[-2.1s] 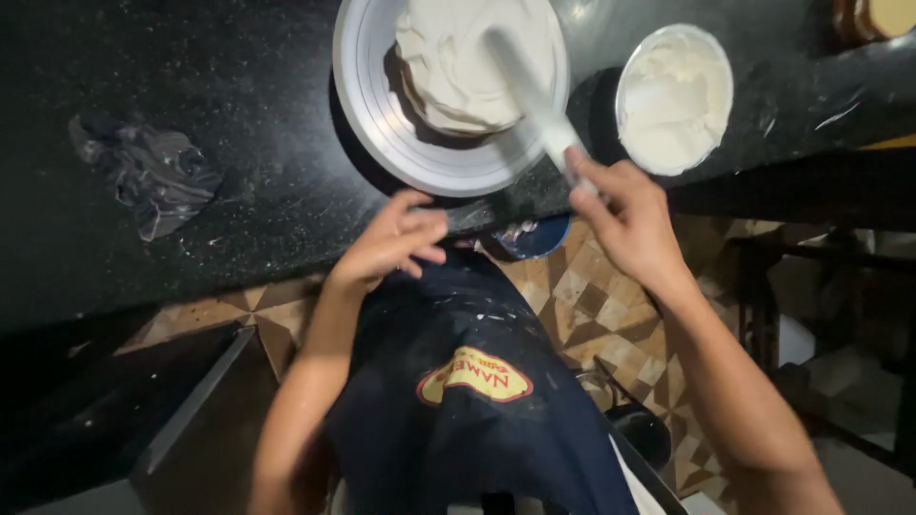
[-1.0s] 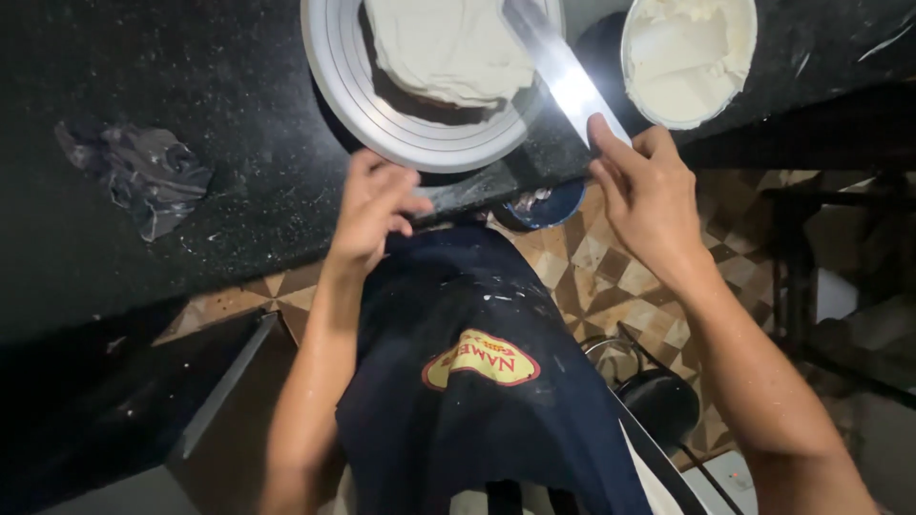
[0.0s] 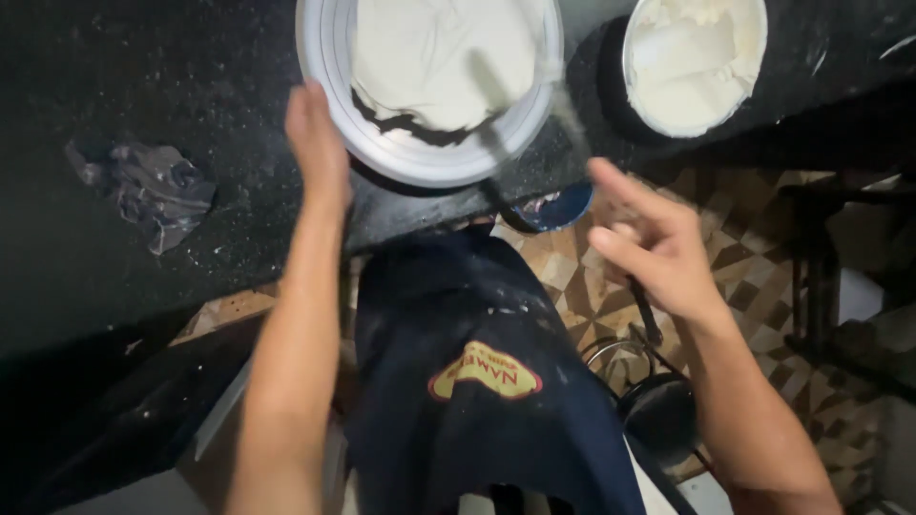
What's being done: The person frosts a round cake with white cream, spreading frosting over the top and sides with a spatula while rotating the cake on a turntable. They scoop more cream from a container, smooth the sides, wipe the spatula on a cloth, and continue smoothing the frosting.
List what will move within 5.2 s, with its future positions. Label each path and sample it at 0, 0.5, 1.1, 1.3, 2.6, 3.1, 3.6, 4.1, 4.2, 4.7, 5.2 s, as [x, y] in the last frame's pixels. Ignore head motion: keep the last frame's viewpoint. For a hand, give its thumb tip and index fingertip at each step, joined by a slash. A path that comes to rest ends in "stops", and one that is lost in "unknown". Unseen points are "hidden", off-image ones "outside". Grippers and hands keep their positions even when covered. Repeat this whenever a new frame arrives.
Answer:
long metal spatula with black handle: [584, 154] [611, 106] [587, 118] [581, 119] [815, 109] [761, 126] [767, 81] outside outside outside outside
round white-frosted cake: [444, 60] [459, 63] [459, 63] [459, 63] [474, 6] [479, 5] outside outside outside outside outside
round silver cake turntable: [429, 66] [425, 108] [425, 108] [425, 108] [449, 26] [454, 24] [452, 15] [487, 5] outside outside outside
left hand: [314, 83]/[338, 89] [547, 291]/[576, 270] [541, 195]/[558, 159] [536, 203]/[558, 158] [459, 182]/[450, 159] [446, 156]/[440, 148] [423, 137]/[417, 123] [465, 113]/[460, 94] [458, 96]/[445, 78] [481, 79]/[441, 55] [462, 63]/[447, 48]
right hand: [595, 241]/[587, 182] [642, 165]/[636, 120] [616, 152]/[579, 108] [613, 154]/[573, 114] [834, 158]/[842, 112] [786, 139]/[782, 109] [777, 126]/[761, 98] outside outside outside outside

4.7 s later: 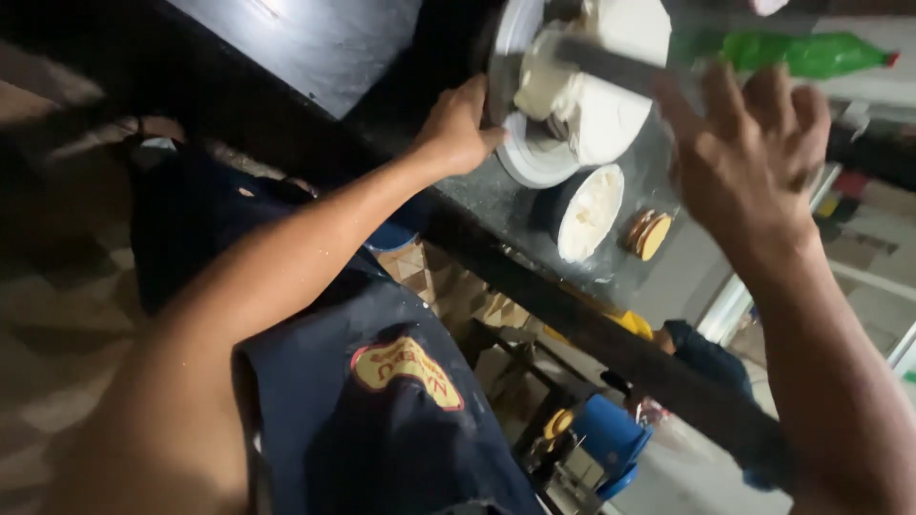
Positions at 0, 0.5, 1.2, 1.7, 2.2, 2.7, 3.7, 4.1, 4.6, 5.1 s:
long metal spatula with black handle: [673, 86] [658, 116] [710, 273] [633, 322] [626, 290] [820, 95] [677, 107] [673, 73] [662, 98] [706, 55]
round white-frosted cake: [601, 79] [604, 76] [573, 123] [555, 134] [555, 134] [623, 92] [607, 75] [609, 69] [612, 68] [619, 71]
round silver cake turntable: [555, 86] [560, 86] [493, 110] [432, 120] [456, 95] [562, 83] [568, 85] [565, 80] [560, 86] [573, 82]
left hand: [505, 128]/[495, 86] [505, 106]/[500, 86] [451, 144]/[446, 117] [551, 289]/[549, 244] [535, 246]/[526, 205] [514, 160]/[513, 136] [515, 84]/[507, 73] [520, 132]/[509, 108] [507, 86]/[503, 59] [534, 144]/[520, 117]
right hand: [694, 128]/[667, 86] [703, 124]/[687, 103] [722, 293]/[723, 278] [643, 328]/[642, 315] [636, 306]/[628, 289] [858, 175]/[843, 134] [714, 130]/[683, 117] [727, 99]/[711, 86] [723, 129]/[693, 109] [790, 95]/[749, 76]

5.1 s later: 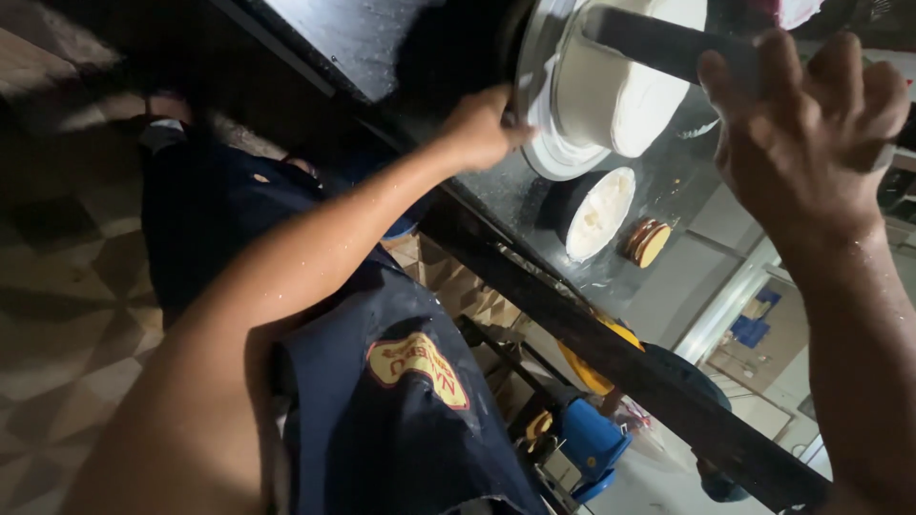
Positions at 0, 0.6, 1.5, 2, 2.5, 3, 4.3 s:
long metal spatula with black handle: [716, 60] [661, 138] [596, 310] [575, 299] [565, 300] [567, 300] [612, 315]
round white-frosted cake: [630, 72] [615, 89] [548, 139] [486, 124] [468, 94] [457, 78] [426, 85]
round silver cake turntable: [584, 80] [568, 103] [502, 131] [452, 119] [446, 92] [443, 82] [429, 103]
left hand: [540, 134]/[529, 107] [528, 50]/[527, 55] [490, 183]/[510, 145] [478, 216]/[520, 178] [512, 196]/[566, 153] [522, 184]/[564, 136] [511, 277]/[494, 235]
right hand: [787, 106]/[752, 85] [701, 144]/[676, 127] [597, 319]/[595, 309] [576, 310]/[572, 299] [567, 309]/[565, 298] [567, 311]/[566, 300] [615, 323]/[613, 308]

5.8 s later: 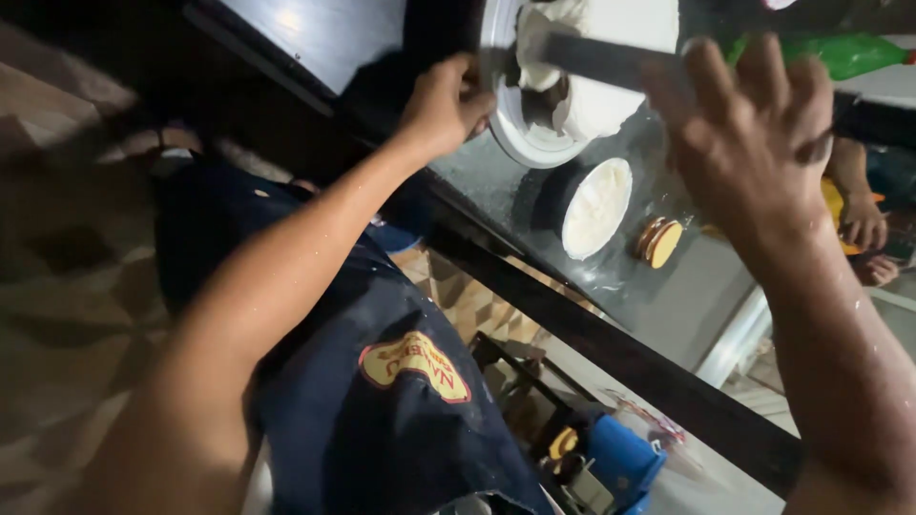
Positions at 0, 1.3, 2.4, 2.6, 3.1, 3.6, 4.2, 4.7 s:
long metal spatula with black handle: [658, 72] [655, 47] [573, 283] [567, 272] [696, 123] [639, 121] [658, 67] [620, 117]
round white-frosted cake: [601, 60] [597, 53] [471, 76] [481, 70] [570, 81] [591, 76] [582, 91] [571, 75]
round silver cake turntable: [555, 72] [554, 61] [453, 77] [457, 70] [532, 91] [552, 84] [546, 90] [531, 88]
left hand: [493, 98]/[492, 80] [504, 114]/[489, 106] [411, 102]/[407, 76] [420, 105]/[420, 73] [475, 117]/[471, 107] [494, 129]/[485, 122] [491, 148]/[481, 134] [471, 24]/[462, 29]
right hand: [700, 106]/[674, 85] [712, 54]/[722, 66] [583, 292]/[578, 280] [575, 282]/[566, 269] [712, 146]/[708, 136] [658, 141]/[641, 128] [692, 82]/[671, 78] [638, 126]/[632, 120]

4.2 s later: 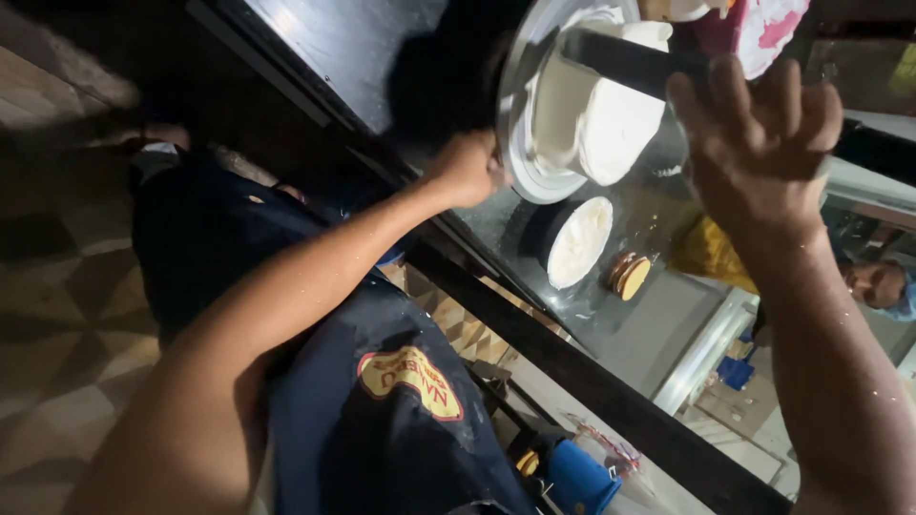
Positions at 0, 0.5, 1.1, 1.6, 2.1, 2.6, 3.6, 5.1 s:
long metal spatula with black handle: [687, 83] [647, 128] [642, 133] [650, 140] [648, 242] [548, 300] [578, 309] [553, 247]
round white-frosted cake: [601, 100] [591, 84] [591, 79] [602, 78] [594, 77] [543, 103] [528, 93] [566, 110]
round silver cake turntable: [565, 97] [550, 94] [547, 91] [554, 88] [545, 81] [514, 105] [503, 93] [536, 102]
left hand: [508, 151]/[498, 136] [497, 27]/[487, 32] [498, 100]/[485, 85] [512, 123]/[501, 116] [483, 65]/[467, 44] [422, 76]/[416, 67] [405, 107]/[388, 89] [450, 200]/[429, 166]
right hand: [719, 100]/[700, 94] [665, 139]/[659, 132] [668, 159]/[643, 133] [675, 162]/[654, 139] [669, 266]/[666, 259] [515, 322]/[540, 312] [586, 325]/[575, 305] [549, 285]/[565, 254]

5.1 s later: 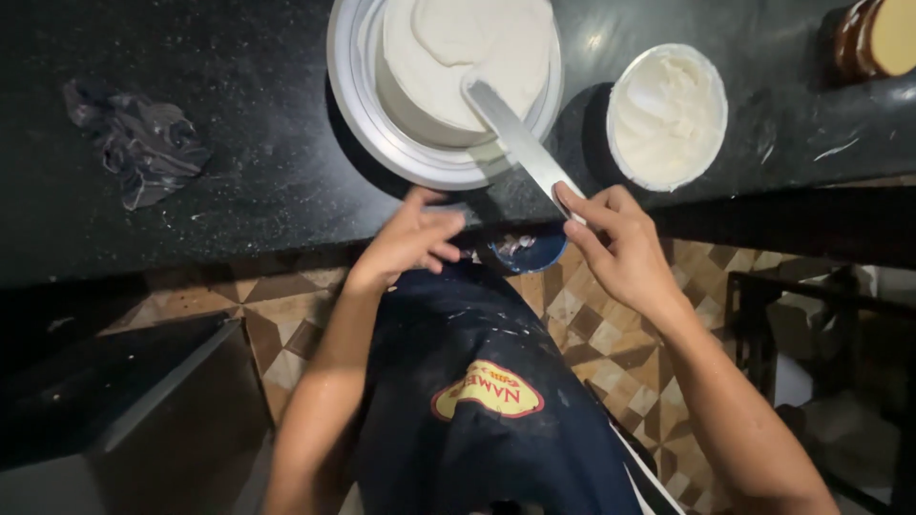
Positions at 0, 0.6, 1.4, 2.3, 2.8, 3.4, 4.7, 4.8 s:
long metal spatula with black handle: [555, 183] [583, 163] [576, 202] [589, 133] [571, 143] [572, 152] [628, 250] [623, 259]
round white-frosted cake: [464, 63] [465, 70] [457, 64] [454, 136] [454, 136] [454, 136] [373, 67] [370, 63]
round silver cake turntable: [445, 77] [444, 80] [439, 78] [445, 146] [445, 146] [445, 146] [372, 81] [369, 77]
left hand: [450, 207]/[434, 186] [450, 206]/[432, 184] [342, 103]/[359, 107] [570, 206]/[561, 206] [541, 216]/[531, 219] [532, 219]/[530, 221] [374, 193]/[377, 179] [359, 198]/[363, 184]
right hand: [579, 219]/[571, 180] [583, 214]/[577, 179] [583, 262]/[582, 209] [623, 167]/[603, 136] [607, 170]/[586, 136] [605, 172]/[584, 143] [613, 296]/[636, 267] [607, 309]/[629, 282]

